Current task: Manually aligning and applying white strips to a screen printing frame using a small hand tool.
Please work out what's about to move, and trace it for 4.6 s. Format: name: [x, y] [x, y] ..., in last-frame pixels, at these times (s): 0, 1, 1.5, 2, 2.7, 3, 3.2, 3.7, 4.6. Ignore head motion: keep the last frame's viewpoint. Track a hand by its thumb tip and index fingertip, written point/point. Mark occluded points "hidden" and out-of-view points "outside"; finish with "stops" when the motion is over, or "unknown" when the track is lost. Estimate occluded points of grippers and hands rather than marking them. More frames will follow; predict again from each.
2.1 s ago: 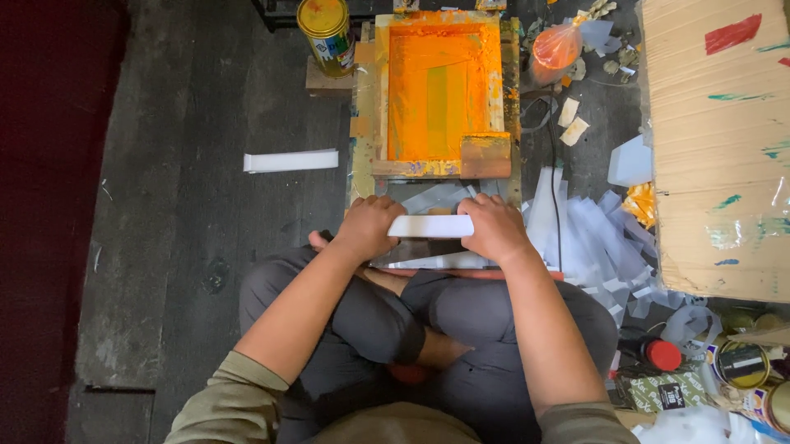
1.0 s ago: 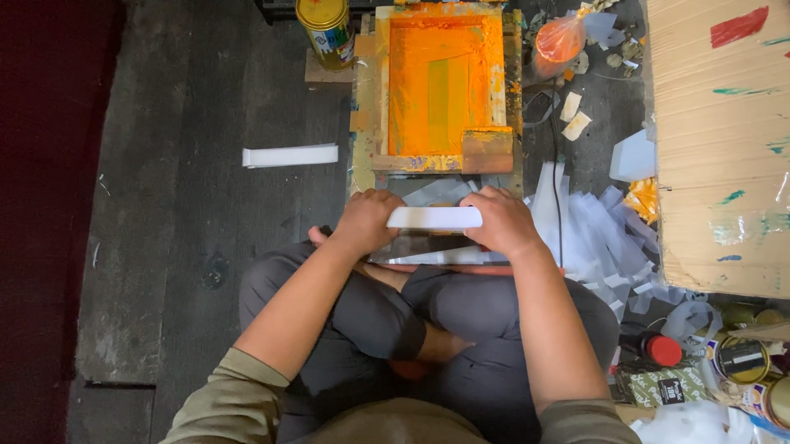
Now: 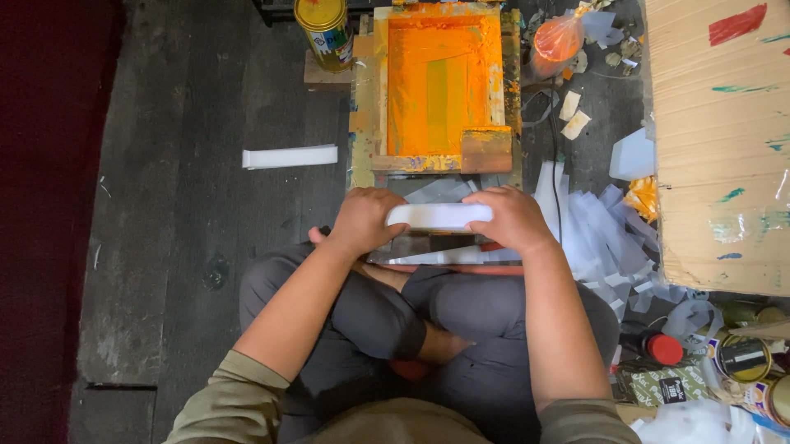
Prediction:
single translucent white strip: hidden [437, 190] [439, 186] [440, 184] [445, 183] [454, 190] [458, 204] [464, 222] [412, 201]
left hand: [404, 229]/[403, 204] [394, 191]/[387, 165] [386, 187]/[382, 171] [387, 184]/[380, 170] [391, 190]/[387, 174] [393, 196]/[391, 180] [398, 206]/[397, 189] [404, 225]/[404, 209] [360, 195]/[358, 185]
right hand: [472, 225]/[466, 203] [478, 202]/[476, 176] [478, 198]/[477, 171] [480, 190]/[494, 158] [488, 185]/[488, 159] [444, 204]/[437, 190] [427, 209]/[421, 184] [427, 218]/[420, 203] [477, 210]/[473, 191]

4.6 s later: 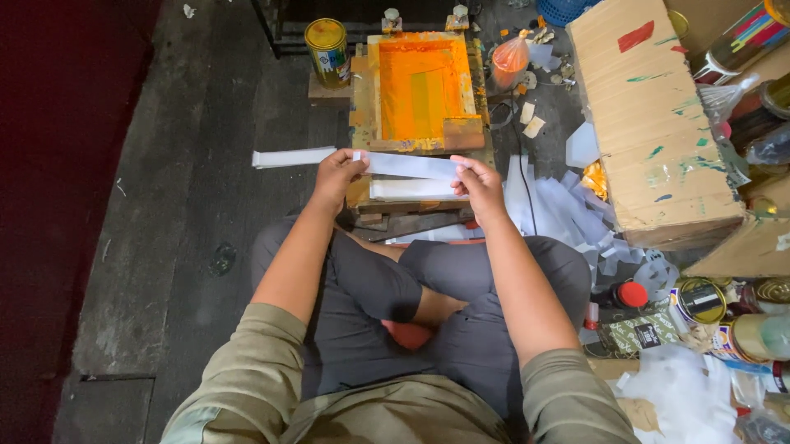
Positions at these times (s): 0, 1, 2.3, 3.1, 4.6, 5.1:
single translucent white strip: [409, 165] [377, 140] [407, 128] [413, 128] [424, 137] [427, 134]
left hand: [367, 162]/[365, 156] [405, 138]/[406, 129] [361, 129]/[359, 127] [365, 129]/[365, 123] [375, 137]/[372, 130] [378, 137]/[374, 131]
right hand: [459, 167]/[455, 156] [427, 144]/[431, 144] [456, 128]/[460, 128] [468, 129]/[468, 129] [450, 137]/[454, 128] [456, 130]/[455, 122]

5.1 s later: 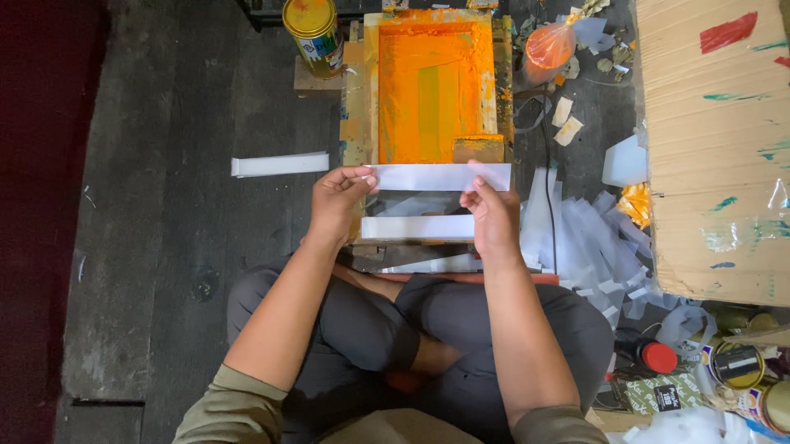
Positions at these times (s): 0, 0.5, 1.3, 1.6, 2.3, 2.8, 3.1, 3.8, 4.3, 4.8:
single translucent white strip: [438, 178] [464, 209] [468, 218] [459, 214] [394, 185] [382, 181] [384, 178] [365, 197] [383, 186] [412, 177]
left hand: [375, 180]/[369, 170] [399, 199]/[394, 186] [408, 209]/[402, 196] [398, 198]/[393, 185] [339, 165]/[327, 156] [324, 165]/[307, 157] [327, 161]/[315, 151] [415, 198]/[401, 191] [391, 179]/[379, 182] [359, 164]/[369, 176]
right hand: [476, 178]/[476, 161] [426, 204]/[423, 179] [419, 206]/[412, 189] [421, 204]/[414, 185] [426, 199]/[421, 179] [439, 192]/[429, 174] [448, 187]/[438, 172] [424, 203]/[425, 196] [449, 186]/[450, 181] [479, 177]/[481, 168]

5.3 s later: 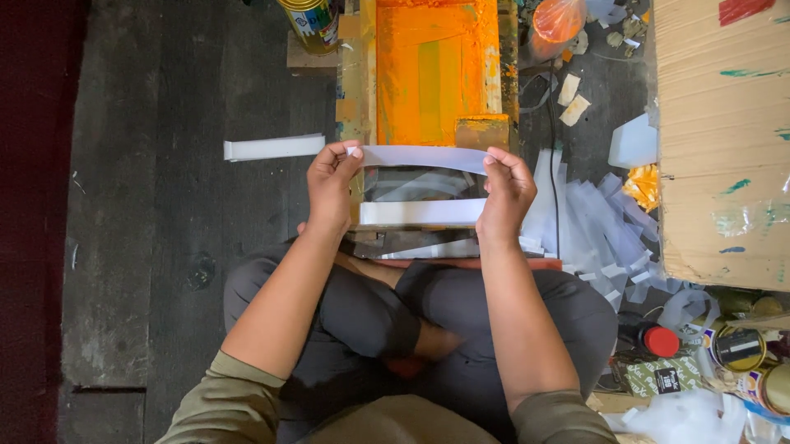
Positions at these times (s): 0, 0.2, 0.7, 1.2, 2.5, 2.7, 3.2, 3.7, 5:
single translucent white strip: [421, 157] [422, 154] [425, 154] [429, 151] [449, 167] [457, 180] [431, 213] [423, 255] [382, 242]
left hand: [360, 150]/[359, 143] [361, 152]/[360, 144] [361, 156]/[361, 150] [364, 160]/[360, 155] [388, 181]/[384, 170] [401, 218]/[405, 192] [412, 268]/[417, 250] [409, 297]/[420, 286] [345, 292]/[349, 272]
right hand: [488, 158]/[491, 150] [489, 158]/[491, 148] [492, 159]/[494, 149] [495, 161]/[495, 156] [496, 162]/[509, 147] [501, 162]/[528, 136] [445, 186]/[467, 158] [436, 243]/[452, 207] [426, 214]/[426, 176]

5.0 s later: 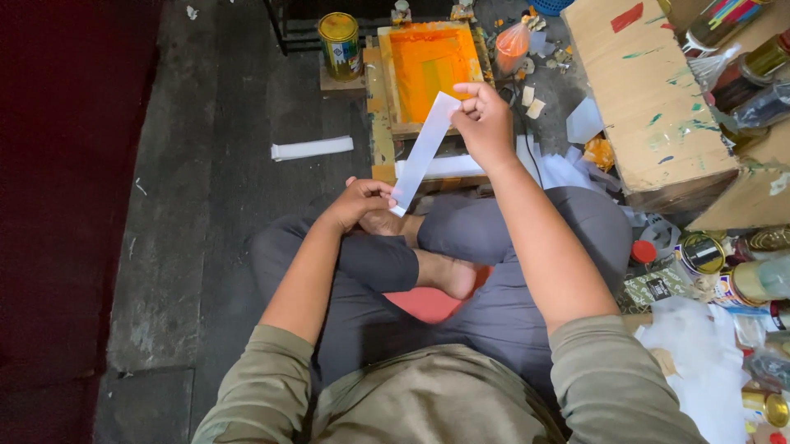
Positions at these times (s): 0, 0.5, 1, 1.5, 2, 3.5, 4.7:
single translucent white strip: [425, 152] [427, 146] [428, 142] [399, 135] [422, 120] [417, 146] [417, 122]
orange-inked screen printing frame: [433, 76] [433, 76] [433, 76] [433, 76] [433, 76] [422, 81] [425, 49]
wooden squeegee: [478, 98] [478, 98] [478, 98] [478, 98] hidden [457, 112] [465, 52]
left hand: [395, 207]/[396, 196] [397, 204]/[409, 195] [399, 200]/[408, 188] [389, 196]/[394, 181] [416, 180]/[418, 164] [413, 178]/[415, 168] [413, 150]/[411, 139]
right hand: [455, 116]/[454, 91] [453, 109]/[457, 83] [458, 104]/[461, 80] [422, 95]/[421, 73] [435, 77]/[434, 47] [444, 136]/[430, 109] [446, 80]/[456, 57]

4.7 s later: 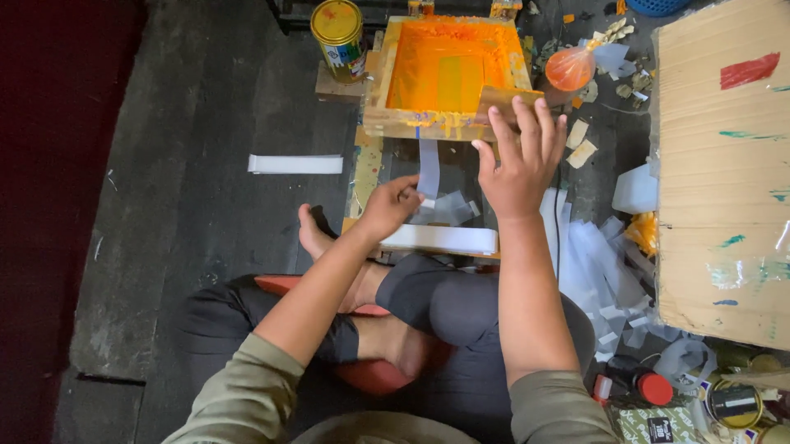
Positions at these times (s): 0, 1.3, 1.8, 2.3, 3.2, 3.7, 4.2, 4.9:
orange-inked screen printing frame: [449, 78] [450, 78] [448, 90] [445, 109] stops
wooden squeegee: [506, 105] [505, 102] [492, 139] [480, 170] [449, 103] [448, 156] [455, 129] [444, 131]
left hand: [420, 199]/[421, 180] [445, 220]/[437, 186] [401, 211]/[385, 187] [386, 219]/[357, 180] [396, 136]/[376, 113] [387, 158]/[375, 137] [384, 166]/[376, 150] [388, 145]/[374, 130]
right hand: [472, 135]/[490, 108] [476, 136]/[491, 110] [468, 163]/[480, 122] [462, 195]/[466, 141] [457, 118]/[441, 94] [459, 166]/[436, 143] [462, 142]/[447, 132] [451, 146]/[440, 120]

